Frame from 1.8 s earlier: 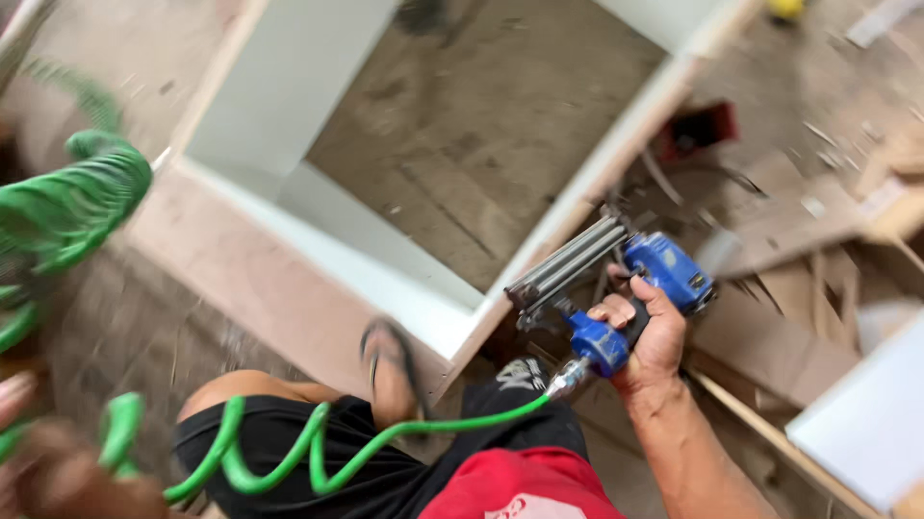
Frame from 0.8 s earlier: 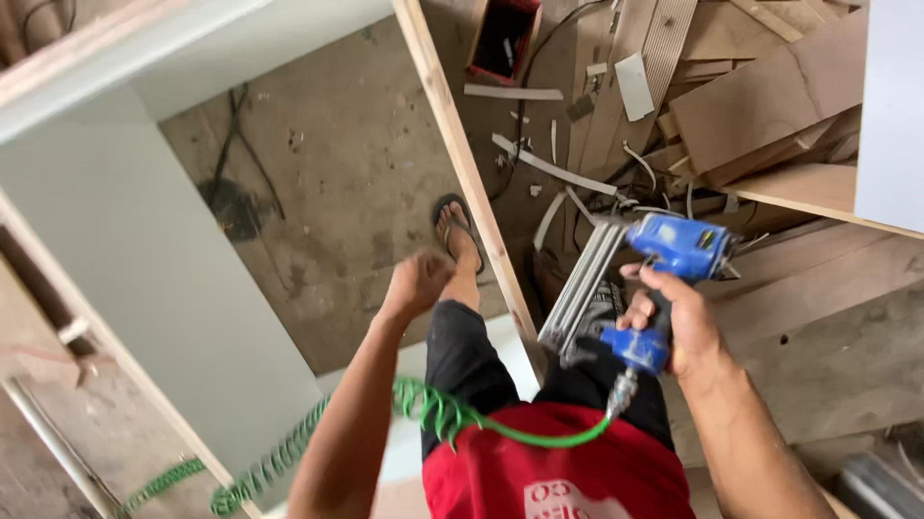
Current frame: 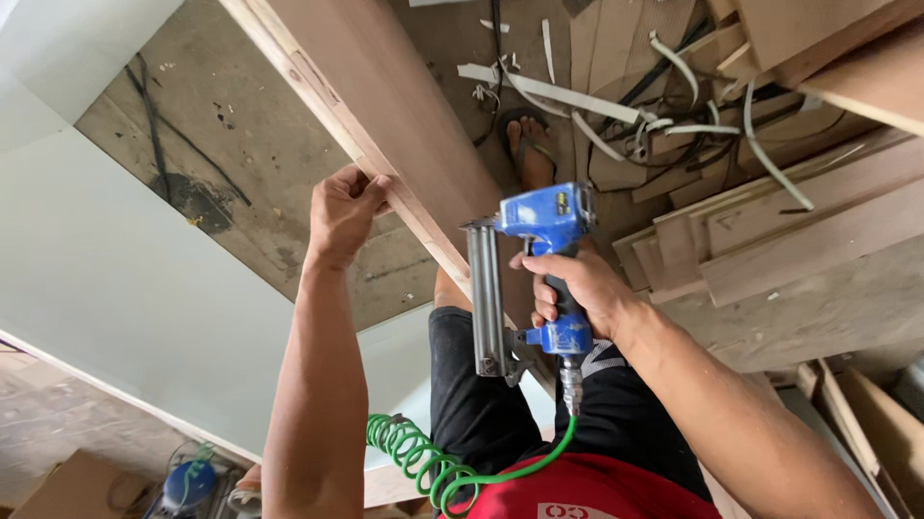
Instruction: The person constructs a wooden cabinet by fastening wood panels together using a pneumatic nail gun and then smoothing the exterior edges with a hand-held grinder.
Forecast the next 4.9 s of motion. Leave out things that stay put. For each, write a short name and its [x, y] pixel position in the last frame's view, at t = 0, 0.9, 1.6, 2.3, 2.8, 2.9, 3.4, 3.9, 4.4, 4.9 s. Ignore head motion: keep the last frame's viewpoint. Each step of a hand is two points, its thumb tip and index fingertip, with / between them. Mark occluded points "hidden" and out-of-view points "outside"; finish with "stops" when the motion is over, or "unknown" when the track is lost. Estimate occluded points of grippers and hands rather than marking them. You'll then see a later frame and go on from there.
blue pneumatic nail gun: [534, 267] [515, 253] [513, 241] [475, 188] [477, 193] [472, 186] [435, 117] [430, 119] [429, 115] [426, 111]
green coiled air hose: [411, 450] [414, 425] [396, 422] [364, 355] [363, 347] [358, 349] [340, 304] [342, 312] [308, 321] [258, 312]
left hand: [385, 184]/[387, 184] [387, 186]/[383, 186] [393, 188]/[387, 190] [326, 107]/[327, 113] [328, 110]/[329, 117] [328, 110]/[328, 115] [264, 21]/[271, 33] [271, 31]/[274, 42] [272, 43]/[274, 43] outside
right hand: [523, 267]/[514, 268] [501, 257]/[499, 262] [499, 247]/[497, 249] [461, 197]/[459, 199] [463, 202]/[463, 204] [460, 197]/[459, 200] [422, 127]/[418, 130] [419, 129]/[419, 133] [416, 120]/[417, 134] [422, 104]/[409, 114]

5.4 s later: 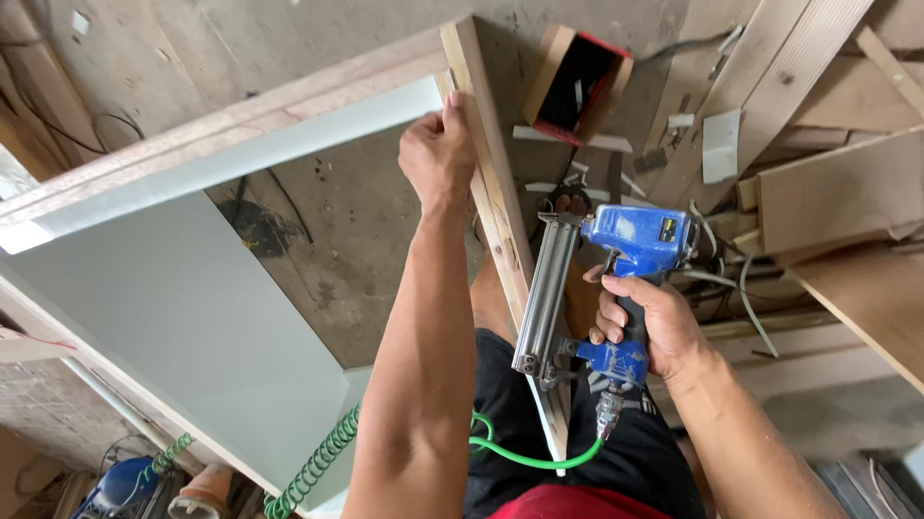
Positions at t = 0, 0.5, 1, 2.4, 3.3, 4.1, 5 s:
blue pneumatic nail gun: [606, 285] [585, 261] [576, 244] [573, 186] [567, 179] [566, 126] [565, 133]
green coiled air hose: [335, 444] [459, 410] [463, 402] [480, 375] [476, 372] [483, 340] [481, 346]
left hand: [456, 108]/[463, 134] [470, 148]/[466, 161] [474, 146]/[464, 161] [472, 171]/[464, 191] stops
right hand: [606, 290]/[589, 284] [586, 267]/[570, 262] [569, 249]/[557, 248] [559, 186]/[567, 203] [554, 186]/[548, 186] [553, 135]/[546, 144] [552, 143]/[547, 148]

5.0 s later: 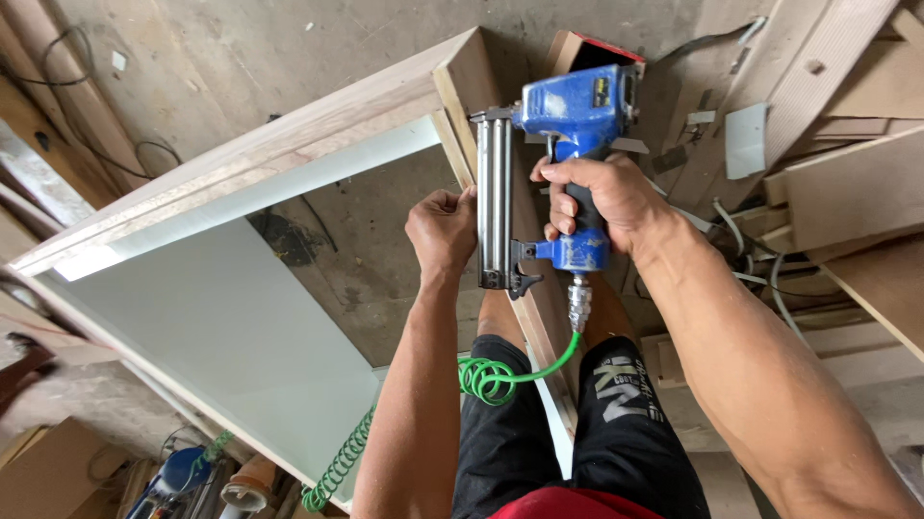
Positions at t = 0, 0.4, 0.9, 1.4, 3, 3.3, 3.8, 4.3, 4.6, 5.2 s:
blue pneumatic nail gun: [553, 167] [656, 280] [740, 399] [701, 392] [639, 270] [819, 222] [687, 227] [493, 234] [244, 407] outside
green coiled air hose: [476, 375] [397, 407] [426, 406] [419, 422] [421, 414] [391, 394] [373, 450] [267, 453] outside [237, 506]
left hand: [471, 197]/[469, 212] [488, 199]/[485, 205] [490, 201]/[499, 207] [515, 351]/[513, 351] [478, 389]/[477, 378] [426, 454]/[438, 452] [366, 497]/[386, 457] [220, 475]/[234, 470] outside outside
right hand: [539, 179]/[537, 181] [666, 274]/[650, 273] [748, 382]/[733, 375] [697, 369]/[700, 366] [653, 221]/[669, 248] [850, 162]/[806, 193] unknown

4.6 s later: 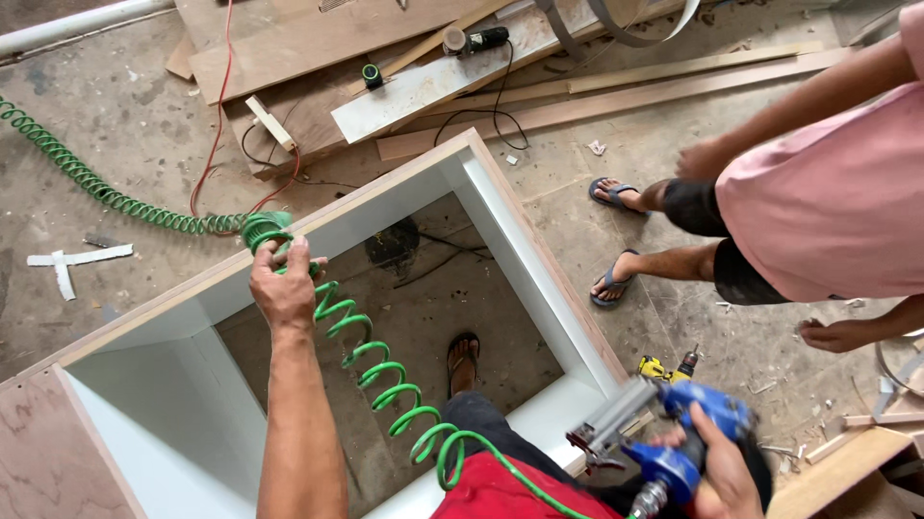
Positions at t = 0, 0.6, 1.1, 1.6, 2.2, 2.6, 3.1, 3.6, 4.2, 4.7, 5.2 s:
blue pneumatic nail gun: [664, 435] [590, 275] [623, 130] [719, 70] outside outside outside outside stops
green coiled air hose: [267, 234] [230, 281] [258, 240] outside [460, 24] [435, 42] [433, 78] [458, 74] [461, 80] [457, 68] outside
left hand: [300, 244]/[291, 244] [243, 330]/[253, 328] [304, 228]/[305, 229] outside outside [497, 46]/[498, 57] [491, 166]/[474, 179] [508, 143]/[484, 165] [510, 136]/[481, 164] [501, 116]/[466, 136] [511, 136]/[477, 150]
right hand: [694, 413]/[690, 439] [598, 246]/[603, 274] [626, 109]/[615, 128] [714, 73]/[715, 76] outside outside outside [488, 6]/outside [510, 63]/[518, 55] [516, 39]/[520, 39] outside

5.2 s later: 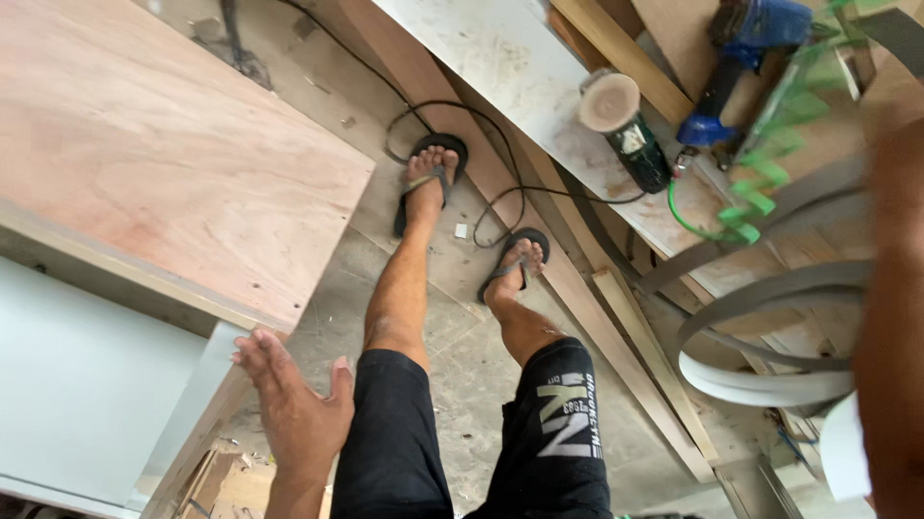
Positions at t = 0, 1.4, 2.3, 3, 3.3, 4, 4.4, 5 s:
green coiled air hose: [780, 137] outside stops
hand-held angle grinder: [627, 133] [577, 471] outside hidden hidden [190, 458] [304, 440] [302, 422]
left hand: [339, 374]/[259, 344] [298, 329]/[282, 317] outside outside outside [507, 470]/[499, 460] [534, 400]/[529, 427] [539, 397]/[538, 425]
right hand: [841, 111]/[850, 86] [591, 464]/[597, 424] outside unknown

